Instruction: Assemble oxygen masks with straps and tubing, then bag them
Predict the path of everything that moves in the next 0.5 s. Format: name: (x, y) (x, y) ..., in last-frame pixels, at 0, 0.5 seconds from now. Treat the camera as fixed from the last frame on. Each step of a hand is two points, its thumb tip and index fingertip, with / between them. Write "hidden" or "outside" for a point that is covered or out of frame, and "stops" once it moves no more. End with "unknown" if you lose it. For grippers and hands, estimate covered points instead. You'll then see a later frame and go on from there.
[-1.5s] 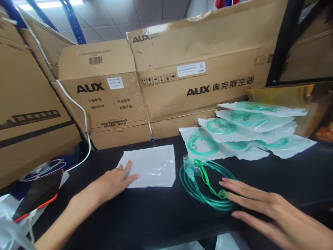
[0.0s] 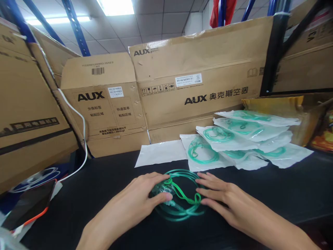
left hand: (170, 195)/(168, 176) (180, 202)/(173, 194)
right hand: (205, 202)/(194, 192) (188, 209)/(186, 210)

